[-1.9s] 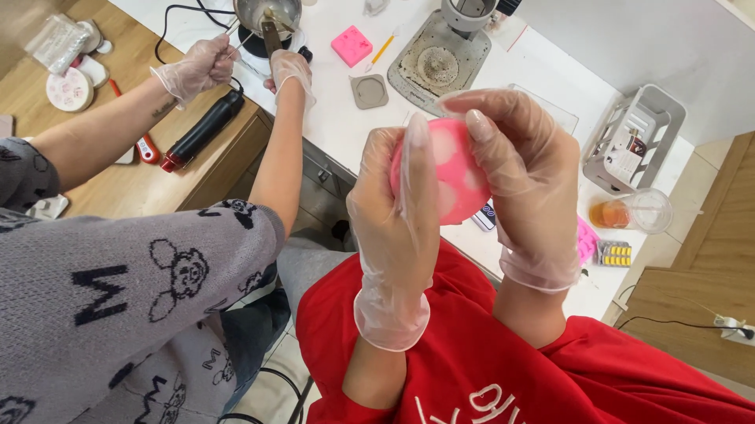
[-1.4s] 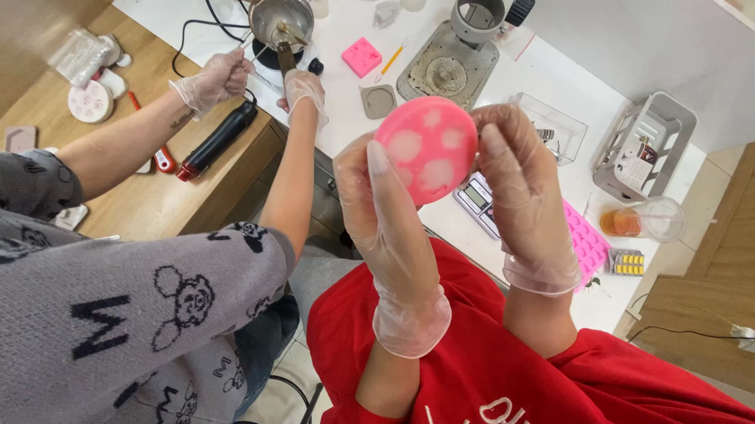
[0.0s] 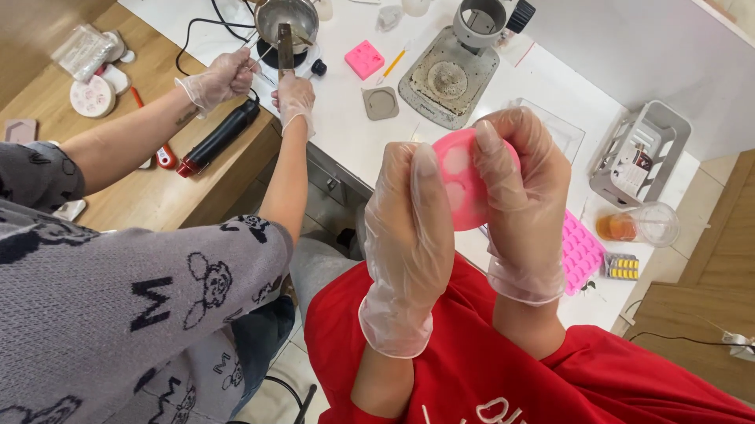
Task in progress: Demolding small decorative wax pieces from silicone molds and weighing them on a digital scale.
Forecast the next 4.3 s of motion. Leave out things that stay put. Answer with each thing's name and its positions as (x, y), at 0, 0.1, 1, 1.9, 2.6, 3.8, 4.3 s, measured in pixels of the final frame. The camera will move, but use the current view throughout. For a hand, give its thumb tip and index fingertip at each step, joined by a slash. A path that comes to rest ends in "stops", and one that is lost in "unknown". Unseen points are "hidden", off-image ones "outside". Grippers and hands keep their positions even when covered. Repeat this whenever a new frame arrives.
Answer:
round pink silicone mold: (467, 179) (466, 180) (473, 183) (451, 140) (458, 130) (511, 113) (494, 118)
small white wax flower: hidden hidden hidden (470, 111) (473, 99) (541, 86) (528, 90)
small white wax flower: hidden hidden hidden (480, 140) (487, 129) (543, 121) (528, 127)
left hand: (426, 161)/(450, 178) (426, 161)/(448, 183) (444, 158)/(458, 180) (380, 159)/(425, 128) (452, 92)/(452, 97) (498, 83)/(512, 119) (513, 93)/(498, 105)
right hand: (477, 125)/(470, 147) (481, 125)/(470, 149) (516, 134)/(491, 154) (505, 103)/(488, 129) (512, 87)/(489, 111) (565, 78)/(537, 106) (558, 93)/(534, 85)

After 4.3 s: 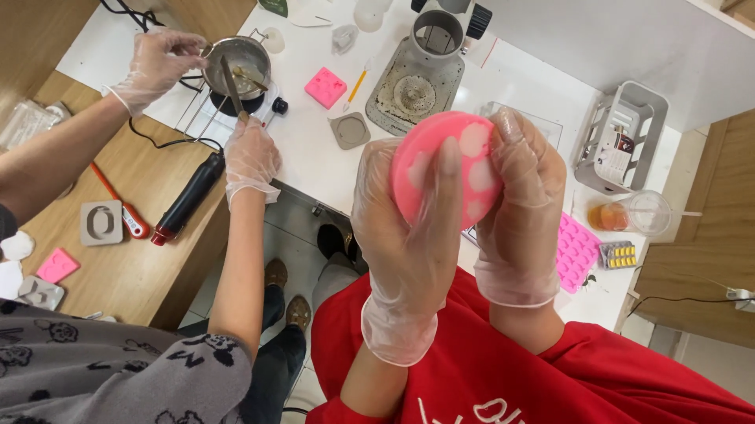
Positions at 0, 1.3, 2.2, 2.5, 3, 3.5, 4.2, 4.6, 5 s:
round pink silicone mold: (446, 171) (439, 173) (411, 158) (408, 148) (422, 154) (431, 155) stops
small white wax flower: (474, 139) (470, 166) (443, 151) (442, 139) (462, 137) (480, 135) (481, 139) (476, 138) (473, 138)
small white wax flower: (481, 175) hidden (437, 180) (434, 168) hidden hidden hidden hidden hidden
left hand: (455, 155)/(445, 164) (456, 190)/(443, 165) (429, 171)/(415, 146) (422, 164)/(411, 145) (440, 171)/(424, 149) (450, 176)/(440, 158) (457, 174)/(444, 165) (450, 172)/(439, 167) (451, 169)/(437, 164)
right hand: (506, 135)/(482, 124) (480, 123)/(463, 141) (489, 141)/(507, 109) (459, 166)/(476, 134) (459, 174)/(481, 132) (460, 174)/(495, 120) (460, 159)/(505, 80) (455, 154)/(489, 79) (454, 154)/(481, 85)

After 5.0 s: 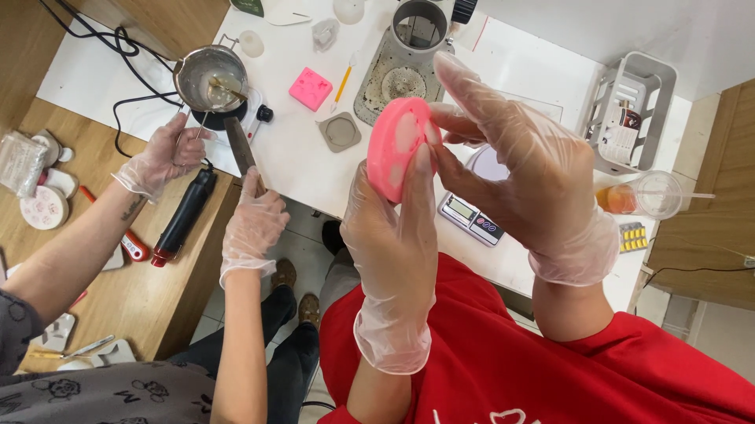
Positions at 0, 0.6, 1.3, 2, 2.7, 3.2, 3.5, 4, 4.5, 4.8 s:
round pink silicone mold: (403, 151) (399, 147) (397, 147) (373, 157) (435, 146) (436, 146) (444, 149) (427, 163) (475, 208) (541, 211)
small white wax flower: (432, 133) (428, 129) (449, 113) (575, 119) (540, 169) (534, 166) (534, 166) hidden hidden hidden
small white wax flower: hidden hidden hidden (396, 173) (451, 164) (452, 165) (459, 169) (463, 164) (507, 201) (569, 206)
left hand: (426, 161)/(414, 156) (420, 156)/(413, 148) (409, 156)/(405, 151) (387, 159)/(371, 152) (447, 151)/(435, 147) (448, 150)/(436, 148) (423, 141)/(428, 142) (430, 176)/(453, 194) (482, 244)/(477, 214) (577, 256)/(521, 188)
right hand: (432, 143)/(448, 68) (432, 135)/(447, 74) (448, 156)/(454, 103) (542, 150)/(567, 120) (529, 179)/(531, 172) (550, 170)/(551, 160) (573, 134)/(571, 120) (520, 127)/(458, 131) (510, 171)/(506, 175) (584, 176)/(587, 177)

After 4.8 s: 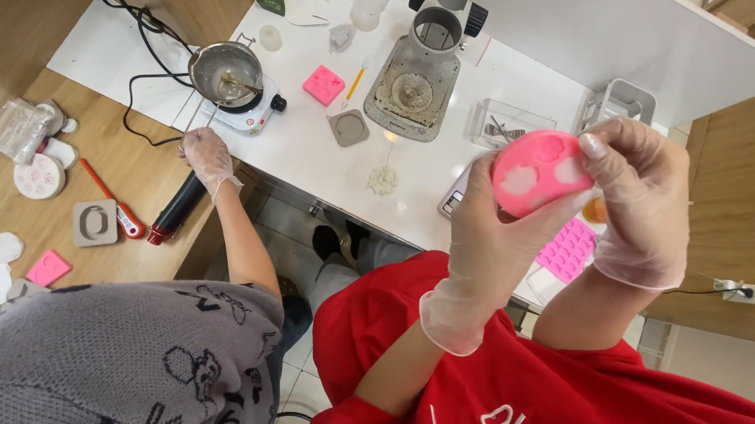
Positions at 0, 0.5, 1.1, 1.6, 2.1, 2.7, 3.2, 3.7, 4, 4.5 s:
round pink silicone mold: (544, 174) (589, 191) (506, 147) (497, 162) (501, 168) (503, 171) (501, 172) (500, 173) (499, 173) (486, 168)
small white wax flower: (569, 170) (612, 180) (521, 130) (509, 143) (515, 148) (519, 155) (517, 156) (515, 157) (515, 157) (506, 156)
left hand: (576, 202)/(528, 151) (590, 203)/(585, 194) (522, 162)/(508, 147) (512, 172)/(501, 169) (518, 181)/(508, 174) (521, 187)/(504, 171) (515, 187)/(500, 182) (514, 185)/(498, 181) (513, 183)/(501, 176) (498, 161)/(490, 167)
right hand: (581, 147)/(584, 149) (619, 151)/(619, 150) (545, 168)/(582, 134) (513, 176)/(531, 128) (512, 176)/(533, 127) (513, 168)/(537, 125) (513, 157)/(532, 124) (508, 166)/(528, 126) (507, 166)/(528, 127) (523, 141)/(506, 145)

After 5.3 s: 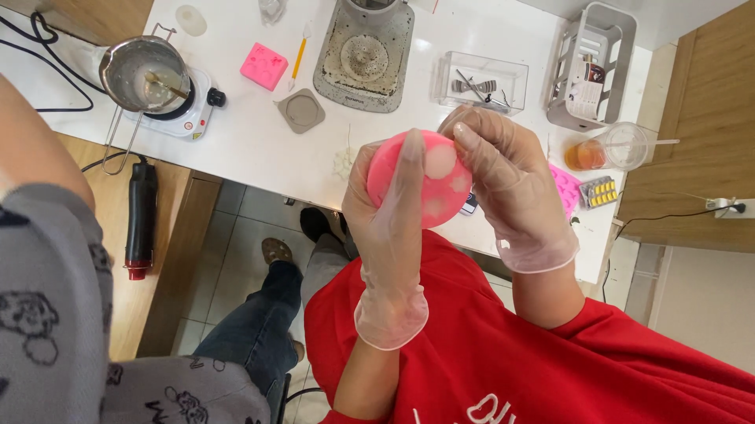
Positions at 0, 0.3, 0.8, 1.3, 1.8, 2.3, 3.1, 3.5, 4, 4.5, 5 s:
round pink silicone mold: (420, 179) (421, 192) (420, 204) (415, 208) (420, 222) (403, 206) (384, 169) (388, 177) (389, 172) (393, 171) (386, 153)
small white wax flower: (439, 161) (444, 182) (446, 192) (438, 201) (447, 215) (427, 194) (399, 145) (401, 152) (407, 148) (447, 130) (463, 124)
left hand: (414, 148)/(420, 155) (424, 152)/(426, 175) (426, 159)/(427, 185) (415, 158)/(417, 197) (424, 174)/(421, 207) (372, 158)/(406, 205) (344, 158)/(379, 179) (368, 168)/(385, 172) (360, 155)/(389, 175) (355, 163)/(383, 170) (353, 139)/(375, 152)
right hand: (460, 139)/(447, 157) (452, 136)/(447, 176) (447, 156)/(461, 191) (434, 172)/(464, 194) (445, 185)/(434, 195) (422, 165)/(433, 194) (410, 177)/(412, 125) (409, 170)/(407, 128) (411, 151)/(399, 142) (466, 135)/(450, 108) (467, 141)/(465, 106)

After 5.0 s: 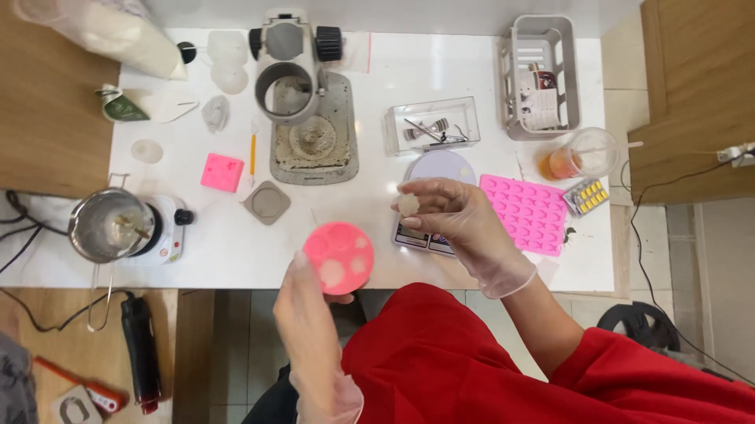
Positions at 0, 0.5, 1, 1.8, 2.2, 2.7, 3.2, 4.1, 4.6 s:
round pink silicone mold: (337, 258) (368, 221) (363, 211) (356, 208) (329, 251) (299, 412) outside (253, 377) (266, 388)
small white wax flower: (408, 205) (488, 155) (456, 143) (453, 154) hidden hidden hidden hidden hidden
left hand: (299, 261)/(329, 256) (334, 213)/(357, 221) (333, 204)/(355, 212) (324, 222)/(345, 209) (296, 299)/(333, 262) outside/(316, 413) outside (191, 410)/(237, 399) outside/(241, 398)
right hand: (413, 225)/(405, 189) (487, 160)/(487, 148) (458, 148)/(461, 145) (491, 140)/(479, 141) (413, 201)/(369, 203) (312, 344)/(304, 352) (284, 379)/(273, 385) (293, 310)/(316, 331) (316, 317)/(350, 357)

